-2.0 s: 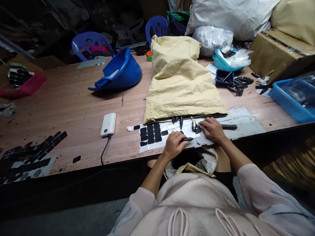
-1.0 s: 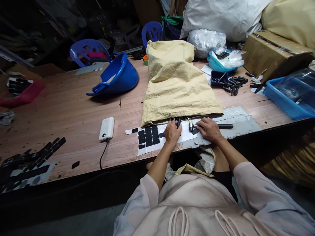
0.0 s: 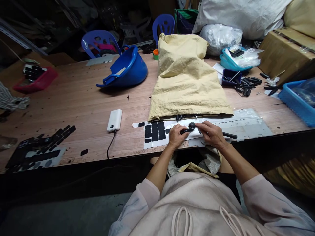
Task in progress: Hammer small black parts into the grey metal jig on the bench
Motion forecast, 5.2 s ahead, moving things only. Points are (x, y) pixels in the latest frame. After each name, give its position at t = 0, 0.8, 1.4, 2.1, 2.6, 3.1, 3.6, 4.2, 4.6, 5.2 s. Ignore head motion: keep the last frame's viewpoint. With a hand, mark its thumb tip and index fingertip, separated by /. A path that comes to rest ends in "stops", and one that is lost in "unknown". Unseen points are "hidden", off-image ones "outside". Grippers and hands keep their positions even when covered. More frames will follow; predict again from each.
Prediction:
small hammer with black handle: (214, 132) (219, 129) (221, 127) (222, 127) (221, 127) (221, 127) (222, 127) (211, 133) (214, 133) (225, 127)
slim black plastic part: (178, 118) (178, 118) (178, 118) (178, 118) (175, 116) (183, 127) (189, 130) (186, 130) (186, 129) (189, 130)
left hand: (188, 132)/(188, 129) (188, 132)/(188, 129) (187, 132)/(188, 129) (199, 161)/(199, 157) (177, 117)/(176, 119) (181, 131)/(181, 129) (186, 132)/(187, 129) stops
right hand: (200, 128)/(193, 124) (205, 126)/(199, 122) (206, 125)/(203, 124) (205, 124)/(204, 123) (205, 125)/(204, 123) (206, 125)/(204, 123) (207, 124)/(205, 123) (197, 131)/(190, 127) (201, 129)/(193, 125) (209, 124)/(207, 122)

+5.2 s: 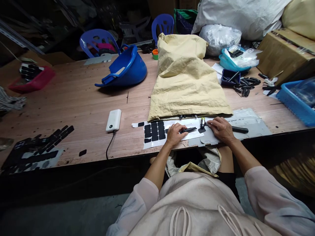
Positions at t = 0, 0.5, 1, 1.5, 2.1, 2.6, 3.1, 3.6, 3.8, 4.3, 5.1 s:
small hammer with black handle: (225, 127) (225, 127) (224, 127) (224, 127) (225, 127) (217, 131) (215, 133) (220, 130) (225, 127) stops
slim black plastic part: (188, 130) (199, 154) hidden hidden hidden hidden hidden hidden hidden hidden hidden
slim black plastic part: hidden hidden hidden (179, 120) (191, 128) (190, 128) (188, 129) (190, 128) (191, 128) (190, 127) hidden
left hand: (186, 133)/(187, 129) (194, 153)/(196, 151) (186, 132)/(186, 131) (179, 124)/(178, 123) (188, 131)/(189, 129) (188, 131)/(189, 128) (188, 131)/(189, 129) (188, 131)/(189, 128) (188, 131)/(189, 128) (187, 129)/(188, 128) (191, 152)/(192, 152)
right hand: (209, 123)/(206, 122) (208, 123)/(207, 123) (209, 123)/(207, 123) (208, 124)/(207, 123) (209, 123)/(208, 122) (203, 125)/(198, 122) (199, 128)/(193, 125) (205, 126)/(200, 122) (209, 123)/(204, 120) (209, 124)/(207, 123) (209, 124)/(208, 123)

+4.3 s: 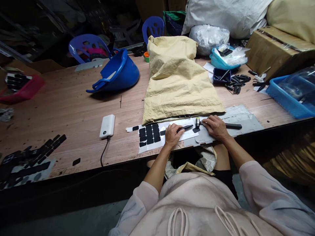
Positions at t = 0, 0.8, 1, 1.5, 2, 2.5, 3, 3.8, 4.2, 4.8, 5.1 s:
small hammer with black handle: (219, 125) (219, 124) (219, 125) (219, 125) (219, 124) (220, 125) (207, 132) (213, 130) (219, 127) stops
slim black plastic part: hidden hidden hidden (176, 112) (177, 125) (182, 130) stops
left hand: (182, 130)/(183, 128) (187, 153)/(188, 152) (177, 126)/(179, 126) (178, 112)/(176, 114) (177, 127)/(177, 125) (182, 132)/(182, 130) (183, 132)/(183, 130) (182, 133)/(183, 130) (182, 133)/(183, 130) (180, 128)/(182, 131) (180, 127)/(181, 132)
right hand: (204, 123)/(201, 122) (203, 123)/(202, 122) (203, 123)/(202, 122) (203, 123)/(202, 122) (204, 123)/(202, 122) (204, 123)/(202, 122) (193, 128)/(187, 125) (199, 127)/(193, 123) (202, 124)/(200, 123) stops

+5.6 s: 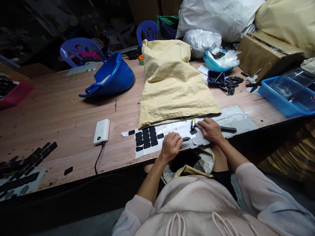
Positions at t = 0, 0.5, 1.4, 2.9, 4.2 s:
small hammer with black handle: (214, 127) (214, 127) (214, 127) (205, 134) (213, 129)
slim black plastic part: hidden hidden (179, 116) (180, 132) (181, 133)
left hand: (181, 138)/(181, 142) (190, 157)/(191, 158) (180, 118)/(179, 118) (182, 134)/(180, 133) (181, 134)/(180, 132)
right hand: (199, 125)/(197, 124) (199, 125)/(197, 124) (199, 126)/(197, 124) (189, 131)/(183, 127) (198, 127)/(195, 125)

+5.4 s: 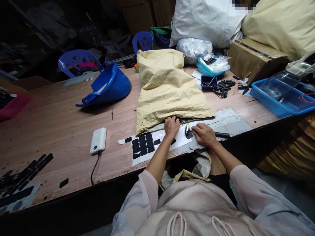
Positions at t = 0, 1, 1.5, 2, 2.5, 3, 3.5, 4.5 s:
small hammer with black handle: (208, 132) (209, 133) (204, 133) (199, 140) (204, 139) (209, 133) stops
left hand: (177, 120)/(178, 121) (176, 140)/(175, 137) (177, 139)/(176, 137) (177, 139)/(176, 137) (177, 139)/(176, 138) (171, 133)/(174, 139) (171, 132)/(174, 139) (170, 124)/(173, 123)
right hand: (194, 131)/(191, 129) (194, 131)/(192, 129) (191, 131)/(188, 128) (184, 136)/(178, 133) (188, 134)/(183, 131) (193, 130)/(191, 129) stops

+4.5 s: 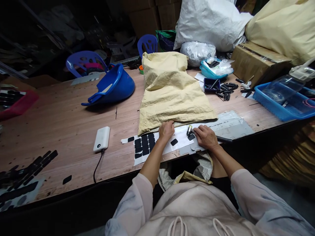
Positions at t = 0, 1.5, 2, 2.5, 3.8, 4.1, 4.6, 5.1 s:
small hammer with black handle: (210, 136) (210, 136) (210, 136) (210, 136) (207, 139) (203, 144) (202, 145) (207, 140)
left hand: (172, 125)/(175, 124) (194, 119)/(196, 118) unknown
right hand: (195, 133)/(193, 130) (195, 134)/(193, 132) (195, 133)/(194, 132) (195, 133)/(193, 131) (197, 134)/(192, 129) (189, 137)/(184, 133) (189, 139)/(182, 135) (195, 134)/(189, 129)

